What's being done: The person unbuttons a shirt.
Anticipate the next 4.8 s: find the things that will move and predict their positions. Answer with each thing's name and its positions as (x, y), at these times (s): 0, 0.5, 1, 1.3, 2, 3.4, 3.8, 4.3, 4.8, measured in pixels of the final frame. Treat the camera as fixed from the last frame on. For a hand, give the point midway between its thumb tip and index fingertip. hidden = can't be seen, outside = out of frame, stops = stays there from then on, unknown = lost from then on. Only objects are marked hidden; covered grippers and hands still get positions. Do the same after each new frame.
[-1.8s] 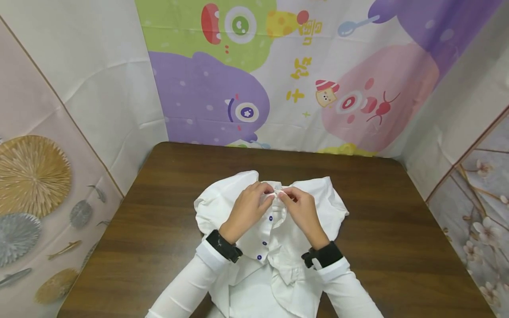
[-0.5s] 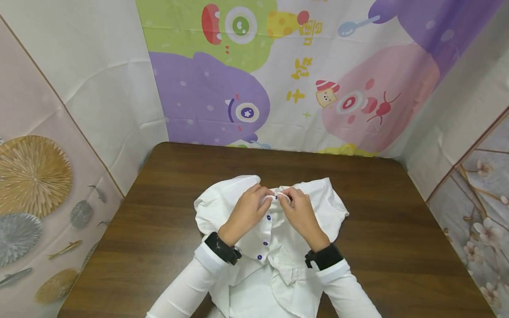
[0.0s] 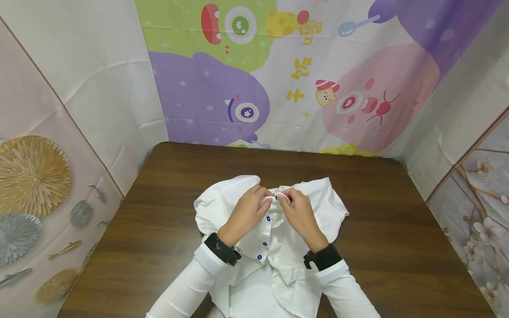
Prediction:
left hand: (268, 197) (268, 197) (263, 200) (259, 208) (256, 225) (259, 210) (248, 209) (240, 211) (238, 204)
right hand: (277, 195) (277, 196) (276, 204) (274, 212) (270, 228) (270, 195) (275, 197) (276, 200) (280, 195)

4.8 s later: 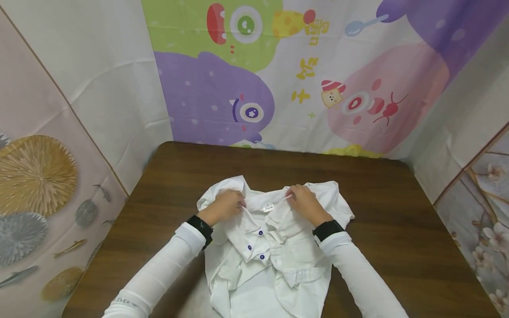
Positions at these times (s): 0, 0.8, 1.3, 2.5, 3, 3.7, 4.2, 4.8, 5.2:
white shirt with blue buttons: (270, 246) (271, 242) (271, 233) (273, 225) stops
left hand: (241, 205) (247, 192) (246, 161) (260, 147) (261, 184) (241, 185) (231, 180) (222, 177) (222, 174)
right hand: (284, 196) (292, 180) (294, 166) (282, 152) (277, 188) (307, 187) (315, 183) (319, 189) (322, 189)

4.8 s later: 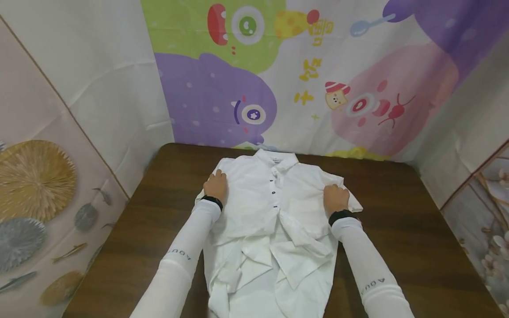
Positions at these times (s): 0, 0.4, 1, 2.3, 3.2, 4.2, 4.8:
left hand: (223, 179) (223, 176) (257, 178) (256, 188) (254, 219) (251, 235) (248, 241)
right hand: (323, 192) (325, 192) (293, 184) (302, 200) (296, 221) (312, 225) (313, 222)

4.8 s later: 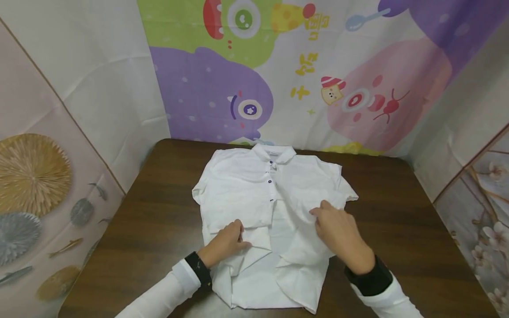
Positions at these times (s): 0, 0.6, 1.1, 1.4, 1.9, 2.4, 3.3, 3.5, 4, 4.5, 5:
left hand: (245, 236) (238, 241) (244, 257) (235, 271) (217, 279) (209, 280) (203, 207) (225, 209) (277, 255) (269, 240) (269, 236)
right hand: (309, 215) (268, 234) (253, 221) (249, 235) (248, 241) (263, 257) (261, 280) (294, 254) (306, 245) (301, 248) (336, 265)

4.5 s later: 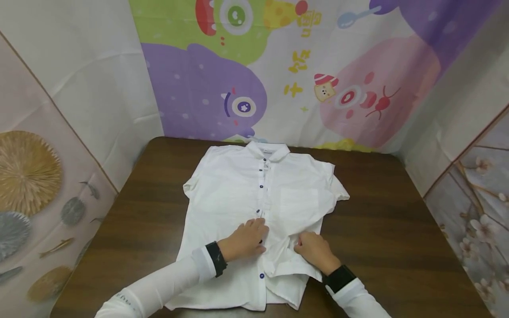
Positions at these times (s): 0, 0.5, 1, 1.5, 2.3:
white shirt with blue buttons: (264, 214) (265, 215) (267, 215) (263, 224) (263, 224)
left hand: (264, 237) (263, 232) (266, 234) (292, 291) (272, 264)
right hand: (295, 244) (330, 259) (326, 268) (323, 263) (324, 242)

